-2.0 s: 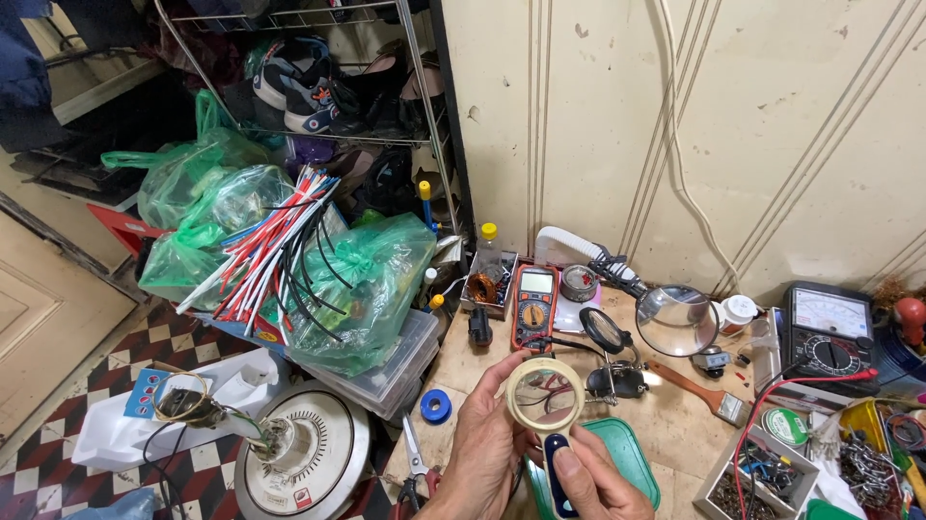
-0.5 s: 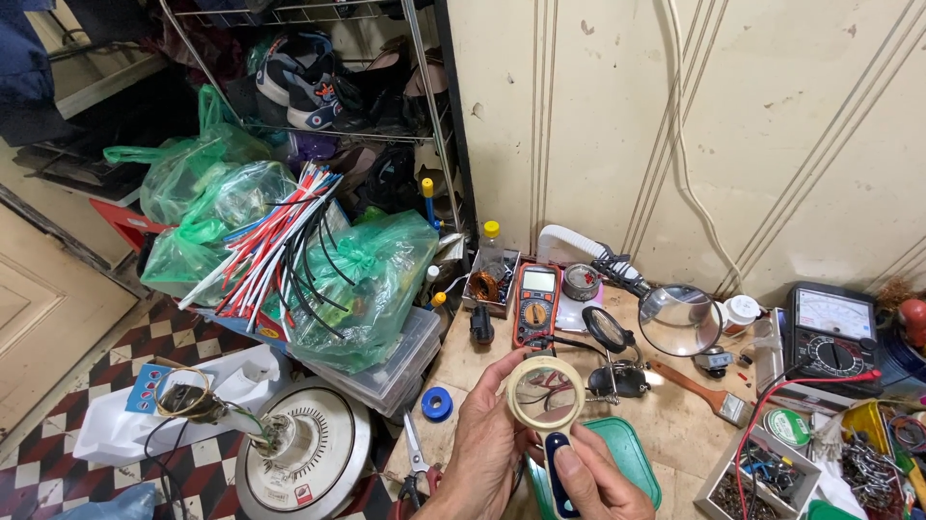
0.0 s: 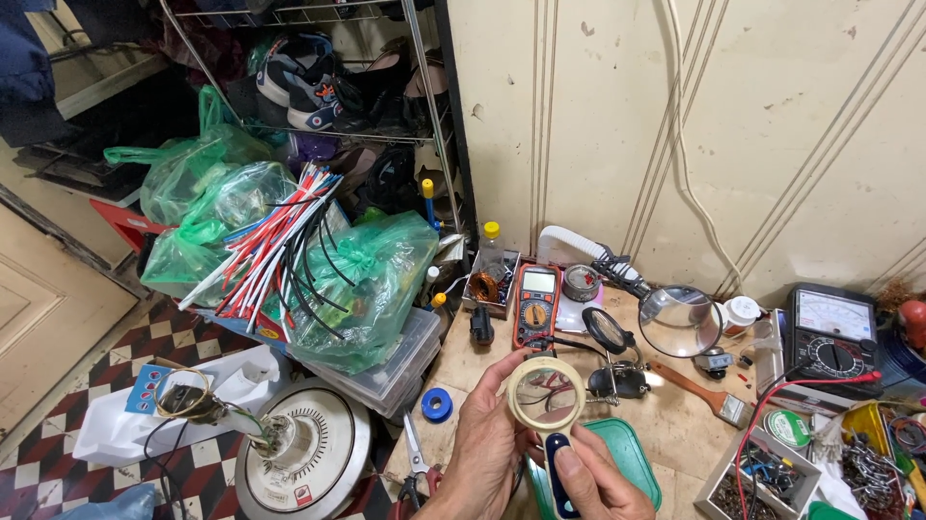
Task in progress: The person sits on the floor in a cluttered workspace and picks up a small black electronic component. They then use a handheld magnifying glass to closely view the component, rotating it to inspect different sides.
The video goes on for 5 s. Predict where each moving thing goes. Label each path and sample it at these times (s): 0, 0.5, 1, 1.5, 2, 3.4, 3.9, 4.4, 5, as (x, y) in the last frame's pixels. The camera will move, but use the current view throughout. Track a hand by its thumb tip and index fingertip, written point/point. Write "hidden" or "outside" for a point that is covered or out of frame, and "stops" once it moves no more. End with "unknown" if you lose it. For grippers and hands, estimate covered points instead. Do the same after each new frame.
cream magnifying glass with blue handle: (550, 420) (551, 421) (551, 423) (551, 422) (551, 420) (558, 415) (626, 404) (635, 403) (600, 412)
left hand: (540, 382)/(532, 350) (542, 382)/(531, 351) (545, 384)/(530, 352) (544, 382)/(531, 351) (539, 380)/(530, 350) (519, 364)/(520, 350) (513, 363)/(510, 347) (523, 367)/(522, 352) (532, 369)/(532, 355)
right hand: (559, 455)/(554, 437) (558, 453)/(547, 434) (559, 453)/(549, 434) (559, 453)/(554, 433) (559, 453)/(550, 434) (567, 441)/(544, 440) (651, 428)/(611, 448) (622, 430)/(615, 424) (598, 438)/(583, 424)

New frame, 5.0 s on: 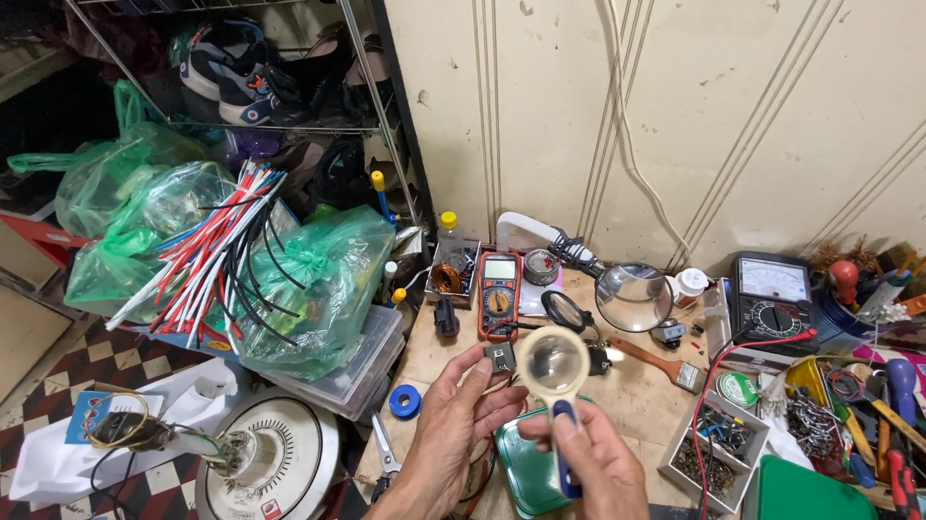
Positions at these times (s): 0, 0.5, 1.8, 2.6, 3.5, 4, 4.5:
cream magnifying glass with blue handle: (558, 394) (527, 408) (520, 411) (519, 414) (590, 384) (524, 406) (516, 401)
right hand: (557, 421)/(543, 408) (528, 434)/(515, 406) (524, 440)/(518, 409) (520, 443)/(512, 409) (586, 411)/(574, 392) (528, 430)/(524, 398) (518, 424)/(515, 394)

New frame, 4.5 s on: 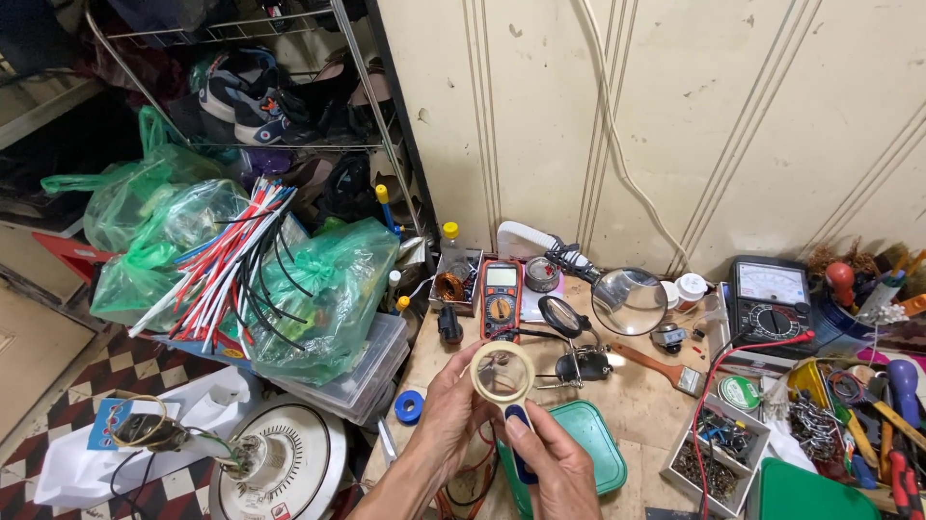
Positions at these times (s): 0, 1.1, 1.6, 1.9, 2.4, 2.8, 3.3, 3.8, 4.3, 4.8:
cream magnifying glass with blue handle: (509, 399) (515, 401) (512, 402) (513, 402) (514, 403) (515, 402) (517, 396) (429, 366) (379, 365) (399, 372)
small black electronic component: hidden hidden hidden hidden hidden hidden hidden (397, 296) (382, 300) (368, 303)
left hand: (493, 358)/(493, 343) (496, 359)/(495, 340) (494, 359)/(493, 340) (496, 360)/(493, 341) (498, 359)/(492, 341) (496, 358)/(491, 341) (502, 354)/(497, 331) (409, 335)/(392, 301) (373, 342)/(345, 304) (383, 342)/(358, 300)
right hand: (510, 420)/(509, 393) (514, 422)/(521, 395) (512, 421)/(516, 395) (512, 422)/(517, 395) (515, 424)/(520, 396) (513, 424)/(523, 396) (514, 421)/(516, 389) (432, 393)/(436, 358) (382, 390)/(386, 351) (400, 399)/(397, 355)

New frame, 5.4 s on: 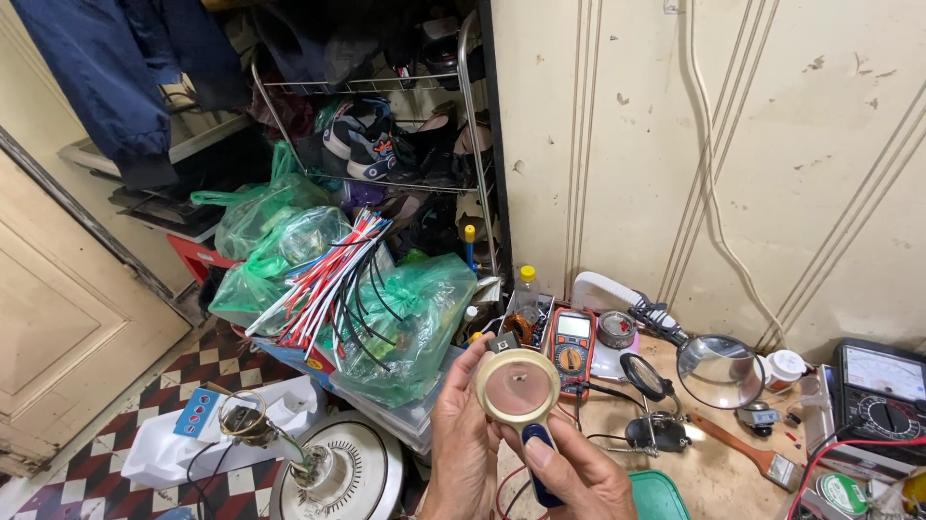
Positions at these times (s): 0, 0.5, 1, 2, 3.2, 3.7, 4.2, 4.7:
left hand: (497, 366)/(488, 339) (506, 374)/(491, 341) (507, 374)/(492, 340) (509, 376)/(491, 340) (509, 377)/(492, 340) (511, 377)/(494, 340) (514, 382)/(493, 340) (514, 384)/(494, 339)

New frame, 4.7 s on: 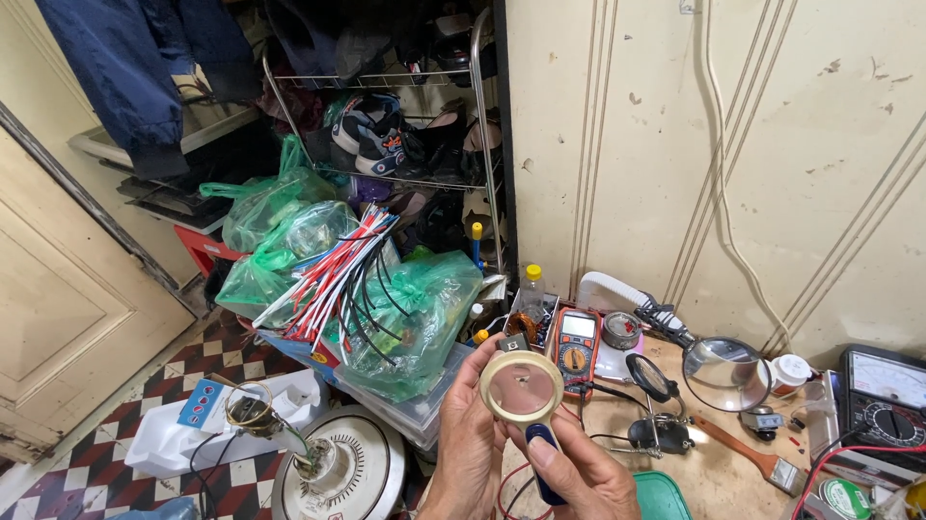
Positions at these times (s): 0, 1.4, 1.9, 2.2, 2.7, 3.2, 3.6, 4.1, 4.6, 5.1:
cream magnifying glass with blue handle: (531, 415) (530, 415) (530, 417) (531, 417) (531, 420) (590, 398) (738, 391) (791, 418) outside outside
small black electronic component: (512, 344) (514, 343) (511, 344) (512, 344) (512, 345) (506, 353) (513, 361) (535, 365) (471, 352) (626, 471)
left hand: (521, 382)/(501, 336) (522, 381)/(502, 336) (513, 373)/(498, 337) (511, 373)/(497, 338) (505, 366)/(499, 336) (491, 356)/(494, 350) (490, 363)/(503, 359) (508, 365)/(517, 367) (466, 361)/(458, 346) (627, 487)/(634, 463)
right hand: (531, 443)/(533, 399) (528, 443)/(531, 401) (531, 447)/(531, 403) (531, 448)/(530, 404) (532, 448)/(532, 405) (589, 431)/(586, 394) (738, 408)/(723, 402) (795, 438)/(774, 425) outside outside

